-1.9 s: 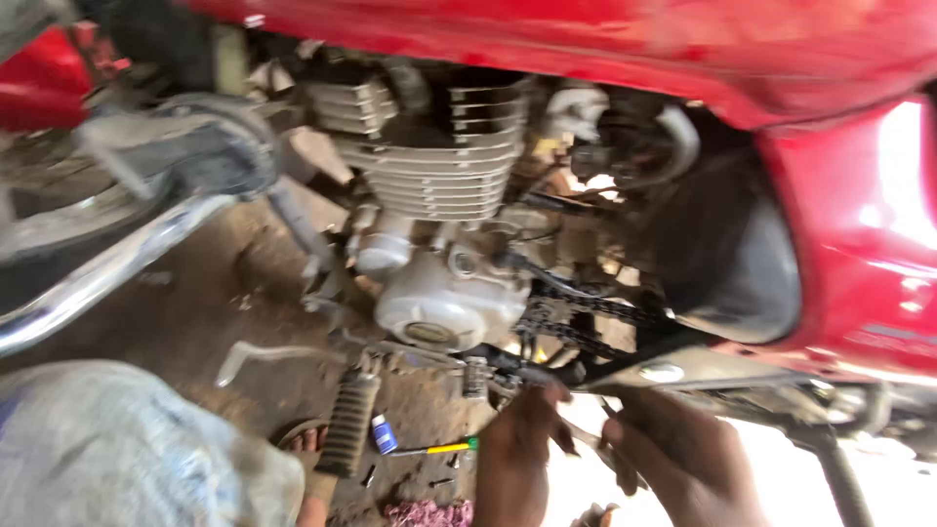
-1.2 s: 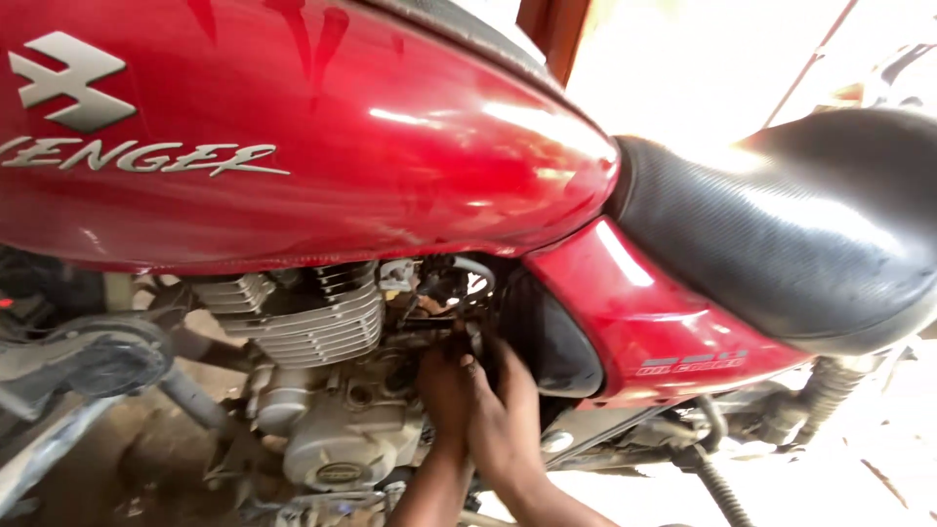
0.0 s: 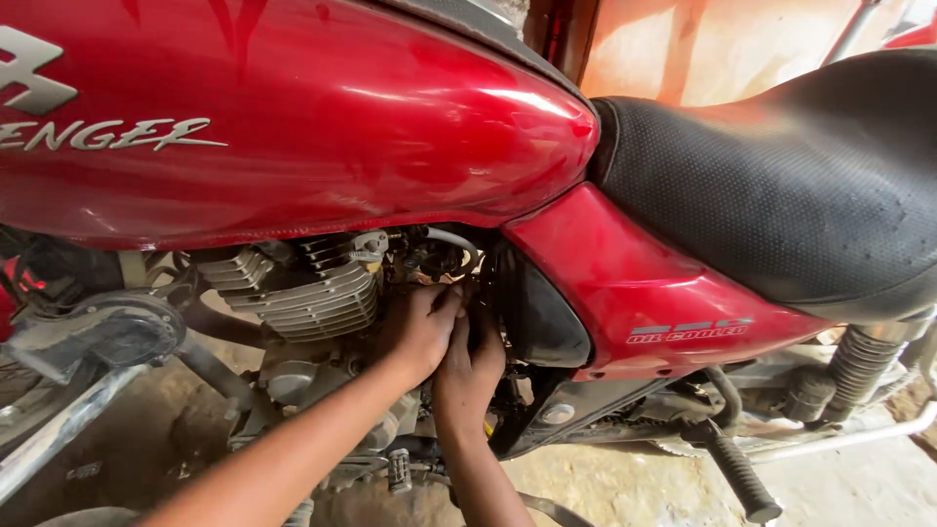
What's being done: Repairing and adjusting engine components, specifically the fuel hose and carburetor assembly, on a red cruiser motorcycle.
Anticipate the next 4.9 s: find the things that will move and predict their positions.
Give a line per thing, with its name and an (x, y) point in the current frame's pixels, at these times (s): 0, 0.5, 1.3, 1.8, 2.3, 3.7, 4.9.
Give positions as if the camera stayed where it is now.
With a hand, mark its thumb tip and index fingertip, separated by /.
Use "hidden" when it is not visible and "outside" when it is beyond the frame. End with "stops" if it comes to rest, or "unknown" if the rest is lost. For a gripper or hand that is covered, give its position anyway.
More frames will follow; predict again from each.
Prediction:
small metal wrench: hidden hidden (457, 290) (466, 295) (451, 333) (471, 276) (441, 267)
left hand: (458, 287)/(457, 304) (456, 284)/(455, 277) (451, 281)/(465, 283) (469, 279)/(478, 285) (471, 287)/(466, 304) (467, 282)/(463, 280) (443, 277)/(450, 268)
right hand: (463, 311)/(465, 296) (465, 289)/(469, 272) (469, 289)/(464, 275) (476, 299)/(459, 294) (462, 341)/(449, 325) (474, 286)/(473, 274) (444, 267)/(448, 265)

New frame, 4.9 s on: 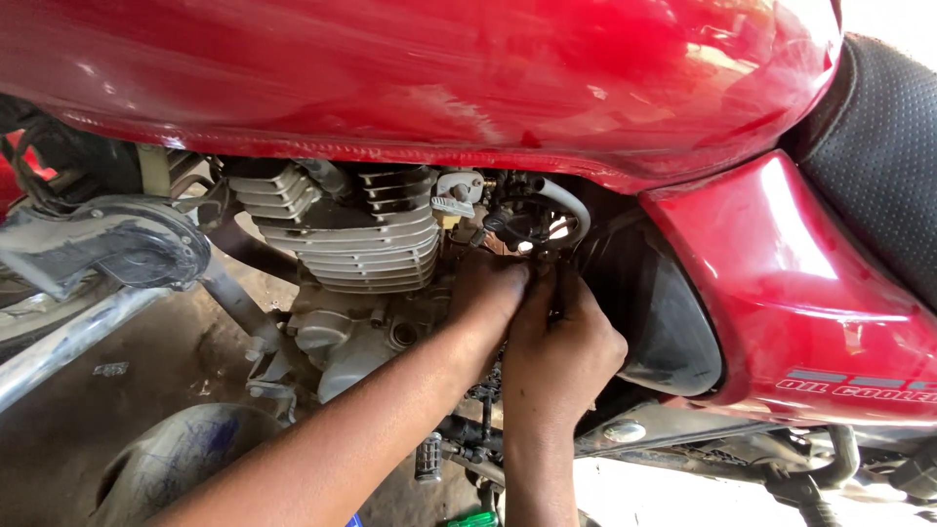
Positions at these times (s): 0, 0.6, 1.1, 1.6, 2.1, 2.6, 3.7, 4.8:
left hand: (526, 271)/(533, 257) (535, 251)/(559, 261) (547, 253)/(561, 257) (557, 263)/(566, 268) (564, 260)/(574, 270) (573, 247)/(591, 244) (565, 249)/(570, 239) (580, 260)/(584, 214)
right hand: (549, 270)/(551, 264) (542, 267)/(555, 244) (520, 309)/(532, 274) (532, 320)/(522, 301) (533, 309)/(523, 291) (527, 318)/(515, 303) (564, 313)/(555, 298) (503, 296)/(552, 206)

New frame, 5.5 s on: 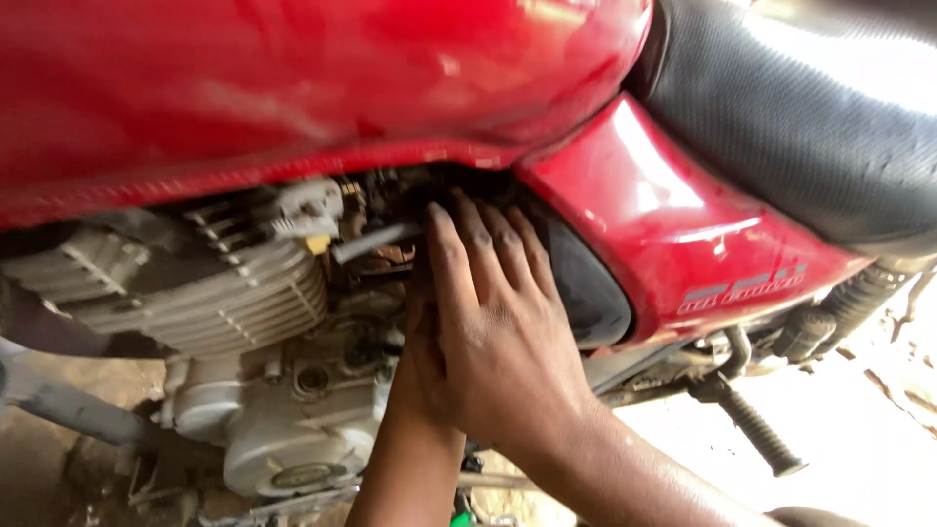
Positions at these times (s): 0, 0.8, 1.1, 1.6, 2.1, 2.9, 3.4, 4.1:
grey fuel hose: (378, 239) (390, 251) (396, 268) (400, 232) (382, 223) hidden hidden hidden
left hand: (433, 251)/(475, 205) (436, 267)/(475, 200) (457, 317)/(475, 265) (425, 282)/(471, 230) (419, 255)/(441, 230) (415, 265)/(447, 225) (423, 260)/(455, 225) (425, 258)/(463, 218)
right hand: (423, 318)/(446, 201) (405, 325)/(454, 203) (419, 341)/(453, 215) (421, 300)/(461, 194) (384, 286)/(413, 233) (361, 286)/(380, 196) (367, 286)/(370, 200) (388, 270)/(392, 189)

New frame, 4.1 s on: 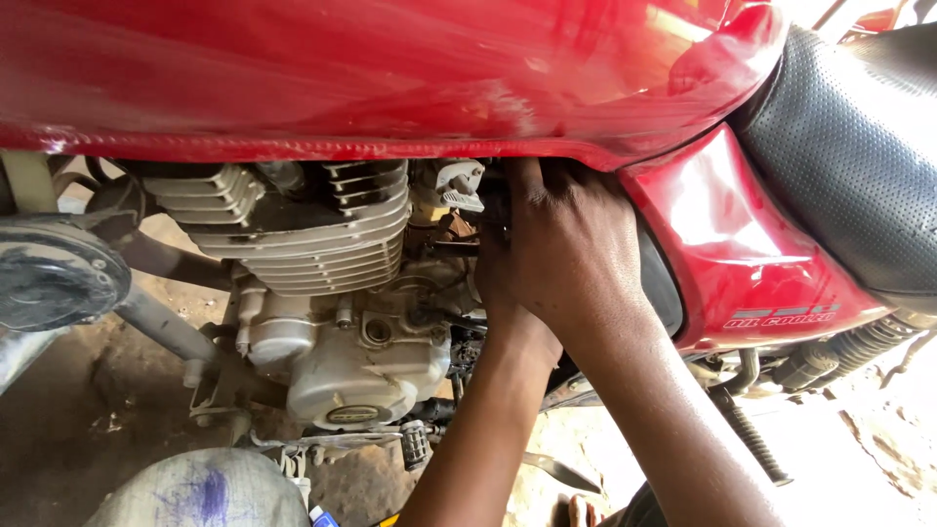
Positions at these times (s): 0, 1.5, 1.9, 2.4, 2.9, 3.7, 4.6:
left hand: (498, 219)/(540, 187) (528, 229)/(528, 203) (490, 222)/(538, 207) (534, 215)/(541, 191) (543, 212)/(560, 191) (497, 220)/(547, 198) (497, 228)/(541, 210)
right hand: (491, 220)/(518, 143) (499, 227)/(546, 159) (501, 232)/(539, 160) (518, 245)/(543, 169) (503, 228)/(538, 176) (495, 227)/(525, 163) (508, 240)/(532, 171)

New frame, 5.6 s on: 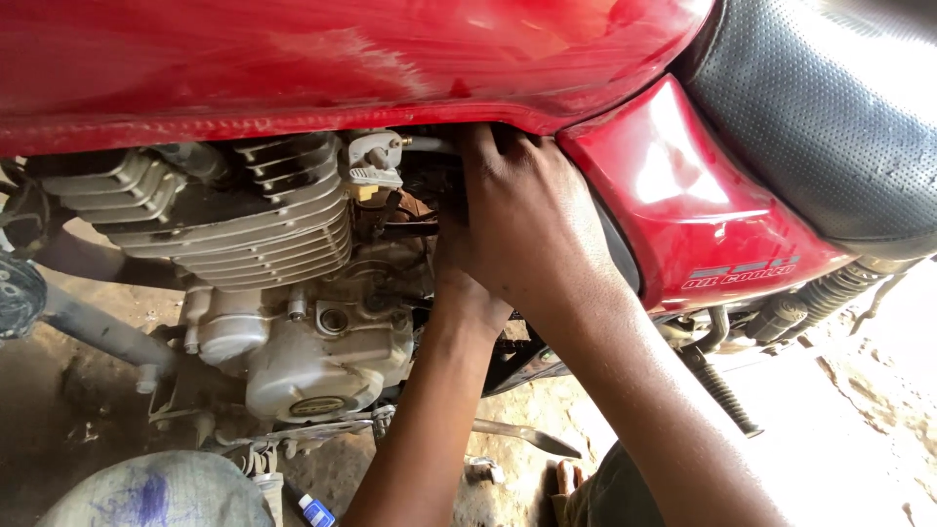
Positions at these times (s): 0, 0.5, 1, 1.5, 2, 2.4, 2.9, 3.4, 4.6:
grey fuel hose: (430, 145) (431, 178) (440, 214) (461, 219) (452, 193) (450, 209) (449, 199) (442, 205) (492, 169)
left hand: (462, 194)/(509, 171) (477, 203)/(501, 174) (513, 238)/(500, 199) (528, 231)/(521, 178) (468, 225)/(463, 189) (480, 235)/(506, 207) (464, 221)/(511, 190) (464, 222)/(503, 193) (500, 199)/(502, 196)
right hand: (460, 216)/(476, 127) (457, 210)/(482, 155) (470, 240)/(493, 165) (489, 250)/(513, 173) (493, 232)/(509, 159) (482, 230)/(504, 175) (475, 240)/(498, 182) (470, 243)/(498, 197) (617, 318)/(619, 266)

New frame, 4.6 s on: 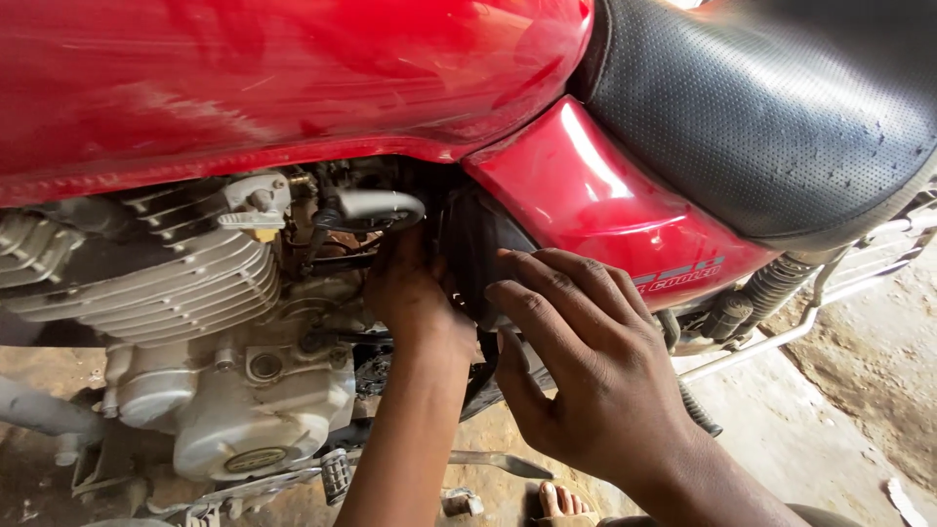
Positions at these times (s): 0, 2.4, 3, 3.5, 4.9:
grey fuel hose: (387, 203) (387, 203) (387, 203) (359, 201) (318, 285)
left hand: (416, 226)/(418, 222) (382, 241)/(397, 250) (379, 271)/(428, 245) (395, 262)/(357, 208) (393, 269)/(378, 264)
right hand: (510, 339)/(499, 287) outside (425, 371)/(429, 355) (451, 375)/(470, 338) (399, 359)/(419, 231)

